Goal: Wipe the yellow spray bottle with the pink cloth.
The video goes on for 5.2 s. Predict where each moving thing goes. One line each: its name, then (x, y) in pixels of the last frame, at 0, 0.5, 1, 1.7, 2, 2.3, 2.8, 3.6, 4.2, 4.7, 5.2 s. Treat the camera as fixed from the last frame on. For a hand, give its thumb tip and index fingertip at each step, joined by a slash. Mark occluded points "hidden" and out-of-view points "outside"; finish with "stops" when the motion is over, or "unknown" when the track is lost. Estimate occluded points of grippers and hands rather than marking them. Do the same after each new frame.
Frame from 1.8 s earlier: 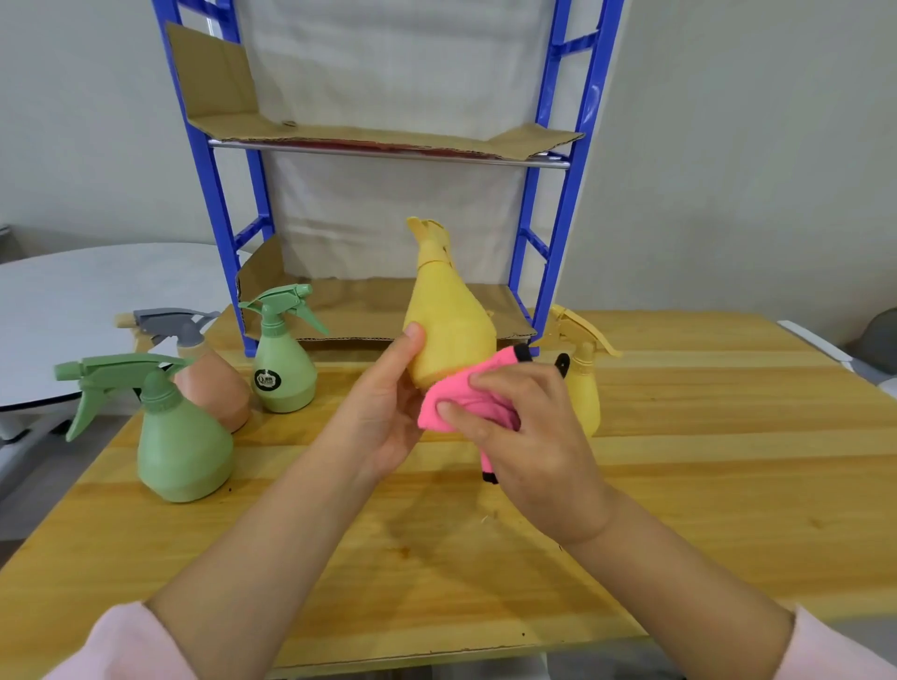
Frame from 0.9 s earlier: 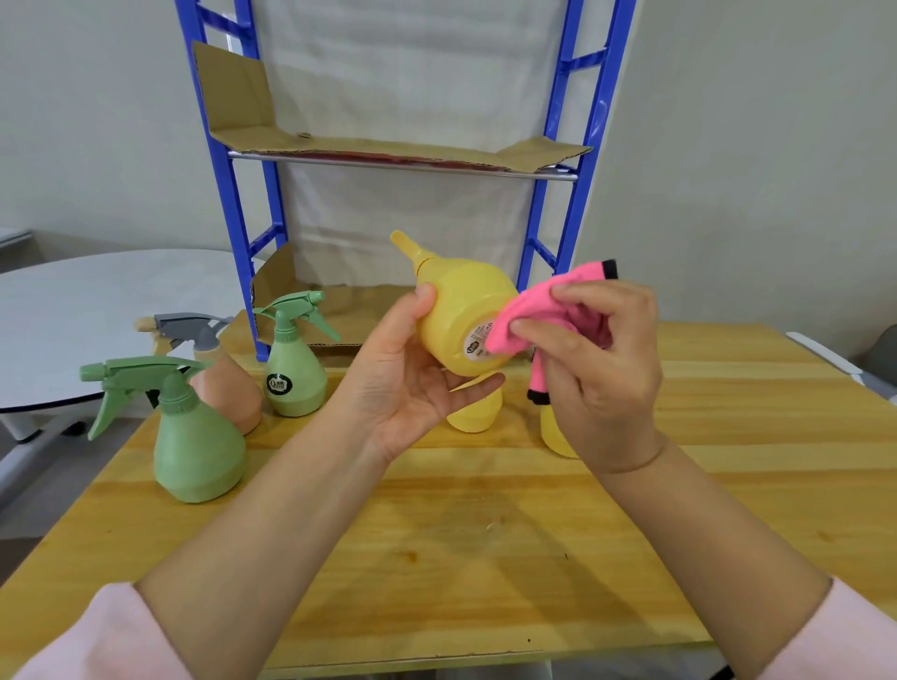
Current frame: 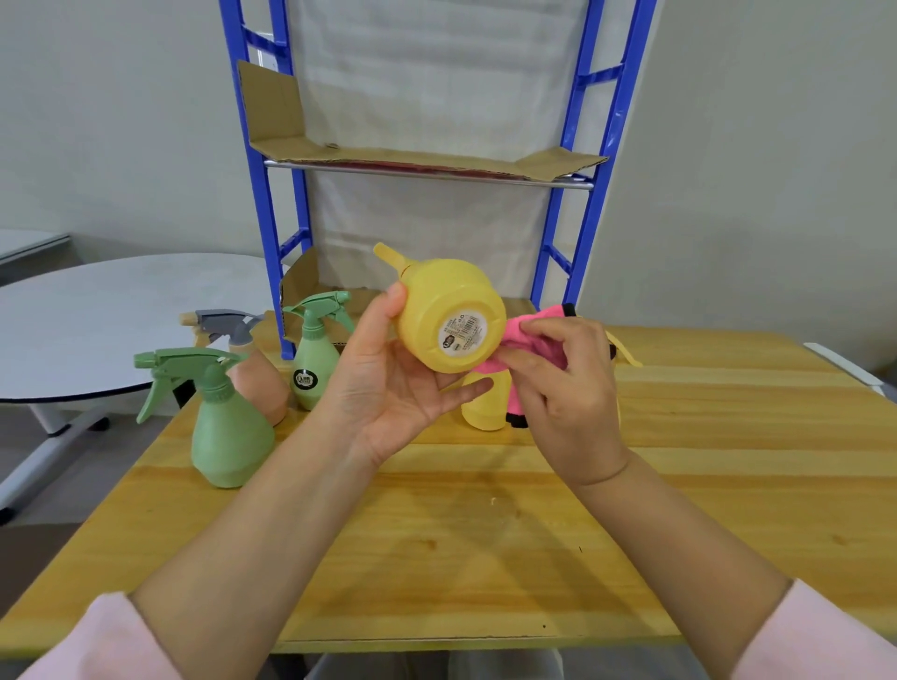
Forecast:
yellow spray bottle: (446, 308) (358, 375) (341, 385) (315, 395) stops
yellow spray bottle: (485, 398) (485, 398) (485, 398) (485, 398) (485, 398) (508, 370) (529, 347) (512, 295) (501, 286) (510, 299) (515, 305)
pink cloth: (530, 345) (498, 383) (495, 401) (508, 416) (532, 412) (572, 415) (577, 408) (514, 354) (516, 345) (515, 356) (539, 323)
left hand: (411, 288)/(471, 307) (383, 417)/(340, 379) (357, 439)/(310, 394) (356, 458)/(368, 424) (435, 449)/(430, 425) (501, 425)/(458, 382) (517, 406)/(484, 371) (477, 352)/(482, 345) (485, 353)/(486, 334) (458, 349)/(495, 350) (494, 365)/(498, 354)
right hand: (515, 346)/(498, 339) (501, 390)/(482, 377) (491, 411)/(479, 397) (507, 428)/(493, 407) (533, 421)/(518, 403) (575, 422)/(558, 404) (582, 415)/(567, 394) (520, 367)/(502, 332) (523, 355)/(508, 320) (522, 377)/(496, 337) (549, 334)/(526, 298)

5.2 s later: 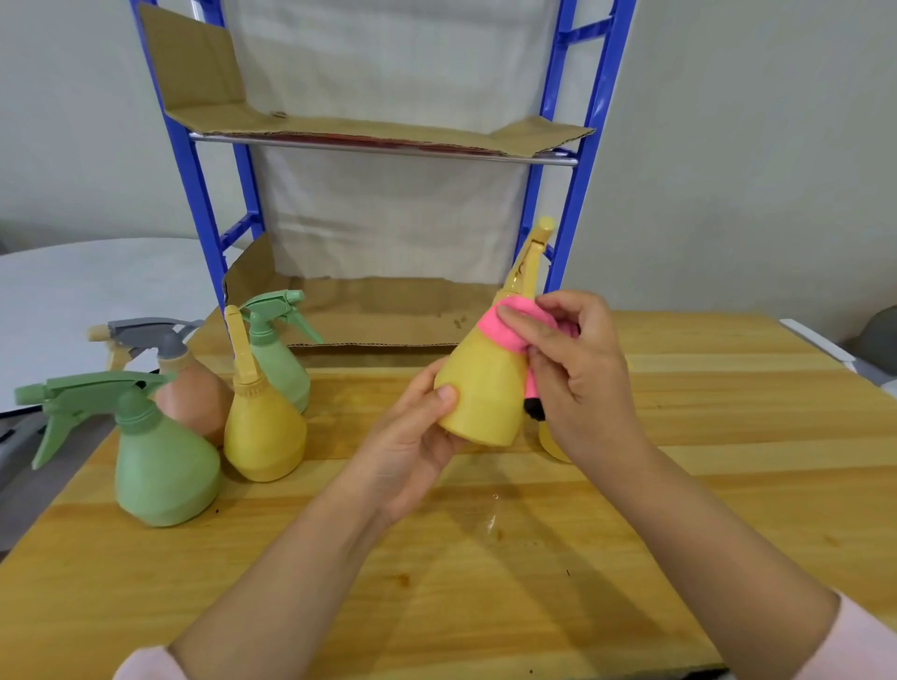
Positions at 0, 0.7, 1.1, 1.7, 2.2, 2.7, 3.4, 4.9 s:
yellow spray bottle: (493, 362) (467, 324) (478, 352) (476, 363) (466, 357) (480, 367) (471, 363) (451, 326)
pink cloth: (521, 329) (490, 393) (503, 345) (498, 334) (489, 348) (501, 326) (491, 330) (473, 385)
left hand: (469, 386)/(475, 364) (456, 367)/(460, 338) (492, 429)/(466, 356) (502, 453)/(461, 359) (474, 420)/(450, 359) (492, 444)/(464, 358) (487, 444)/(449, 342) (447, 320)/(478, 341)
right hand: (533, 343)/(506, 301) (491, 403)/(467, 370) (518, 367)/(493, 320) (513, 356)/(487, 309) (506, 369)/(476, 325) (516, 340)/(489, 298) (509, 345)/(476, 310) (449, 401)/(458, 383)

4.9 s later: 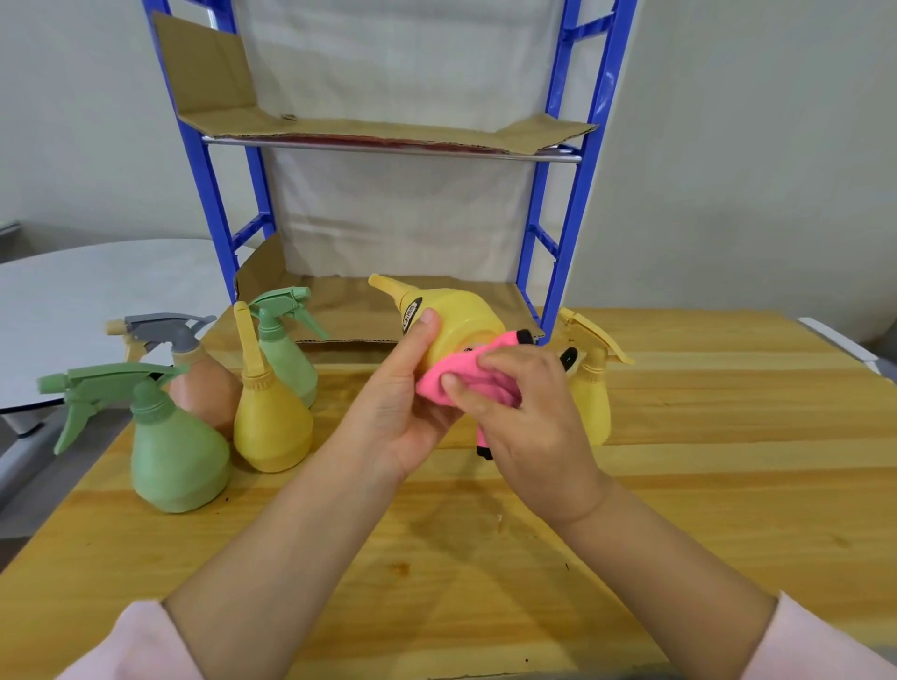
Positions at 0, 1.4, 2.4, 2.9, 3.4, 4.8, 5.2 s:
yellow spray bottle: (446, 320) (475, 392) (452, 380) (463, 390) (444, 374) (417, 351) (390, 370)
pink cloth: (469, 379) (494, 327) (518, 350) (515, 317) (481, 368) (497, 411) (496, 420)
left hand: (444, 315)/(476, 335) (478, 463)/(471, 363) (444, 448)/(418, 354) (427, 462)/(422, 367) (441, 445)/(408, 357) (444, 367)/(417, 354) (405, 425)/(365, 365)
right hand: (445, 393)/(455, 377) (505, 335)/(483, 314) (535, 352)/(510, 338) (522, 334)/(509, 314) (487, 390)/(465, 348) (500, 421)/(483, 402) (503, 428)/(480, 414)

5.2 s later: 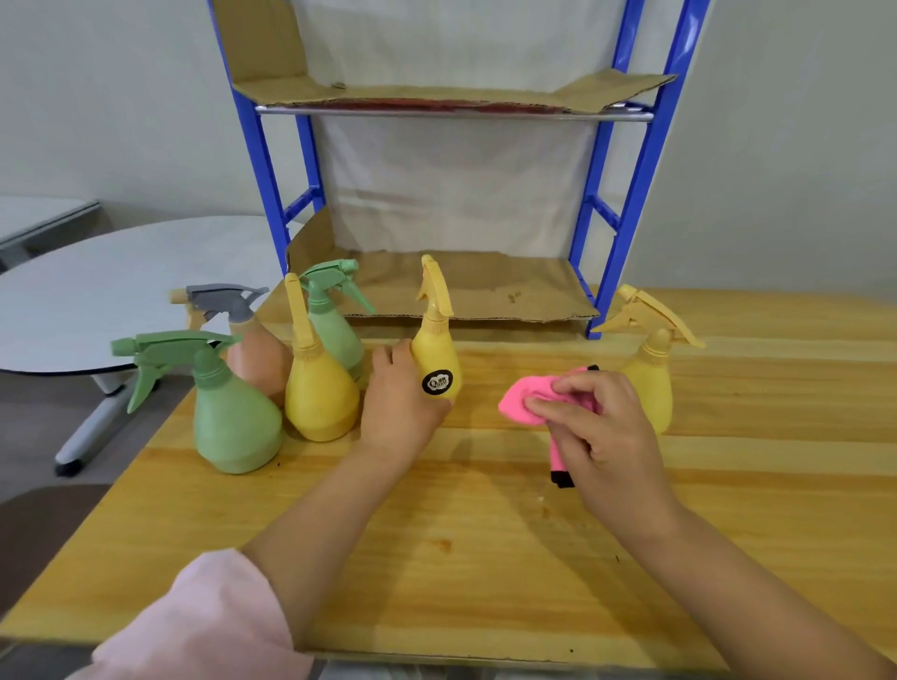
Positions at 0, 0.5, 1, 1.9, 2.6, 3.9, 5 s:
yellow spray bottle: (436, 346) (419, 343) (398, 340) (403, 348) stops
yellow spray bottle: (649, 376) (649, 376) (649, 376) (662, 383) (608, 337) (578, 308) (555, 291)
pink cloth: (547, 402) (546, 412) (583, 416) (721, 424) (626, 343) (599, 374) (585, 352)
left hand: (450, 403)/(411, 340) (444, 419)/(464, 381) (437, 408)/(447, 377) (653, 430)/(623, 383) (597, 373)/(577, 351) (561, 345)/(573, 333) (537, 350)/(542, 315)
right hand: (555, 411)/(530, 395) (554, 430)/(532, 406) (593, 433)/(571, 406) (733, 440)/(715, 410) (639, 368)/(617, 322) (605, 383)/(578, 351) (589, 359)/(552, 333)

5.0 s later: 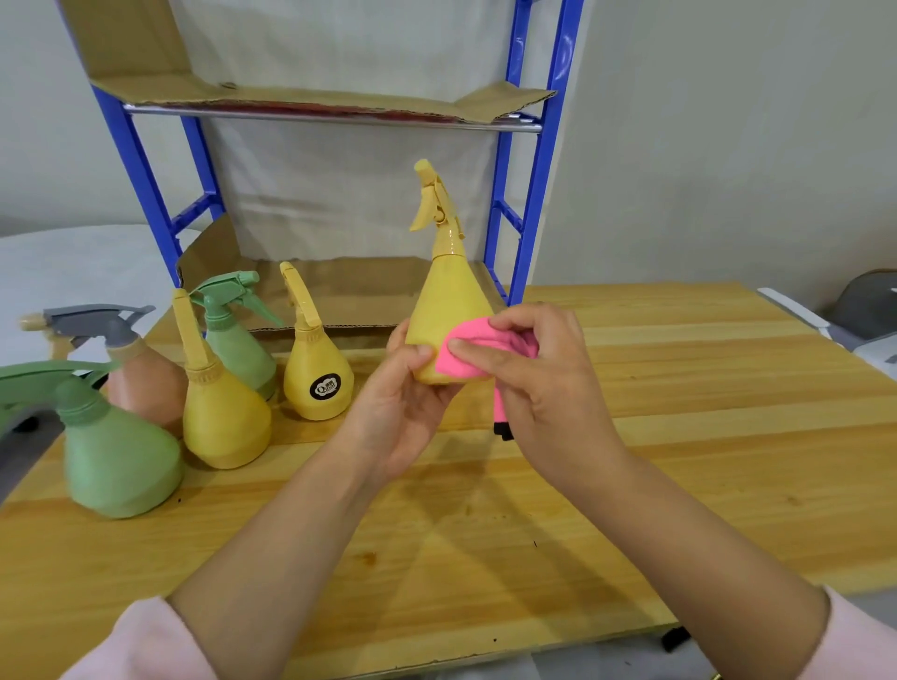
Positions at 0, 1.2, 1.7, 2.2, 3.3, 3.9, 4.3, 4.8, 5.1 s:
yellow spray bottle: (450, 294) (452, 314) (478, 346) (460, 328) (452, 288) (469, 288) (464, 301) (500, 389) (498, 386)
pink cloth: (485, 351) (488, 356) (505, 317) (496, 362) (513, 319) (544, 347) (524, 361) (526, 287) (534, 280)
left hand: (442, 352)/(450, 317) (466, 390)/(437, 315) (473, 414)/(470, 329) (473, 391)/(456, 330) (452, 288)/(472, 298) (462, 286)/(480, 290) (484, 360)/(468, 310) (493, 469)/(507, 357) (494, 467)/(506, 354)
right hand: (488, 358)/(454, 335) (501, 360)/(462, 335) (519, 329)/(491, 292) (507, 377)/(482, 337) (518, 325)/(506, 294) (536, 339)/(514, 344) (512, 356)/(506, 354) (538, 301)/(522, 272) (531, 298)/(527, 259)

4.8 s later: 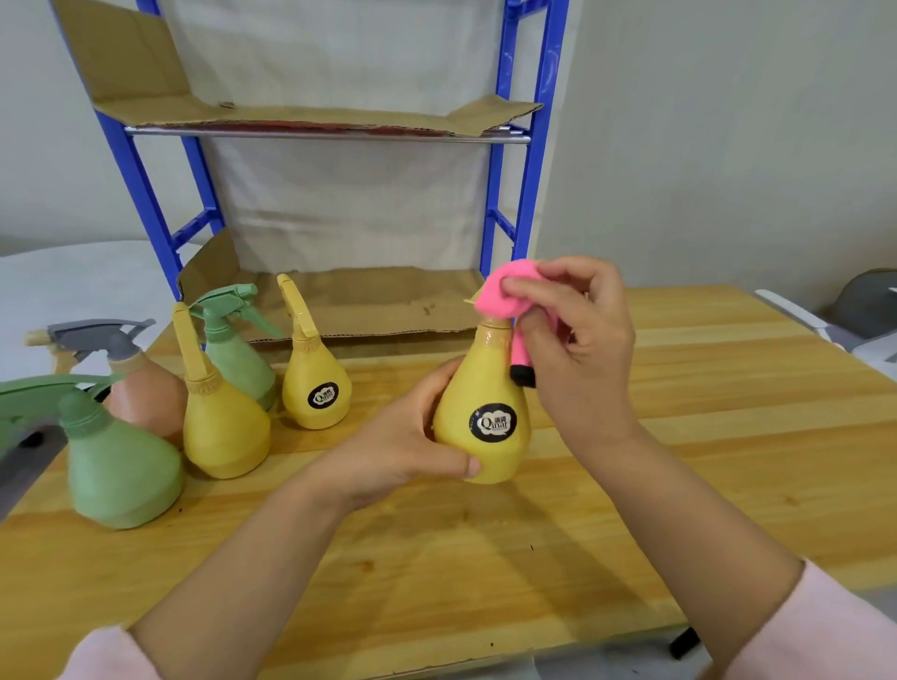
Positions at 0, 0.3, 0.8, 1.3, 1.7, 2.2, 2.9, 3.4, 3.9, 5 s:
yellow spray bottle: (484, 393) (482, 390) (475, 377) (460, 358) (463, 376) (449, 372) (450, 365) (455, 350) (448, 330) (411, 347)
pink cloth: (513, 294) (520, 287) (538, 297) (541, 297) (528, 309) (508, 338) (486, 341) (488, 321) (488, 336) (516, 401)
left hand: (484, 473)/(497, 363) (485, 471)/(495, 360) (478, 459)/(481, 342) (457, 428)/(440, 319) (417, 444)/(444, 353) (411, 443)/(431, 353) (441, 430)/(416, 331) (484, 413)/(410, 312) (423, 319)/(440, 337) (442, 368)/(390, 338)
right hand: (526, 307)/(508, 280) (519, 304)/(512, 267) (534, 308)/(527, 278) (556, 313)/(539, 282) (530, 323)/(517, 312) (525, 379)/(494, 335) (490, 370)/(472, 326) (493, 332)/(476, 305) (503, 351)/(483, 318) (520, 403)/(504, 391)

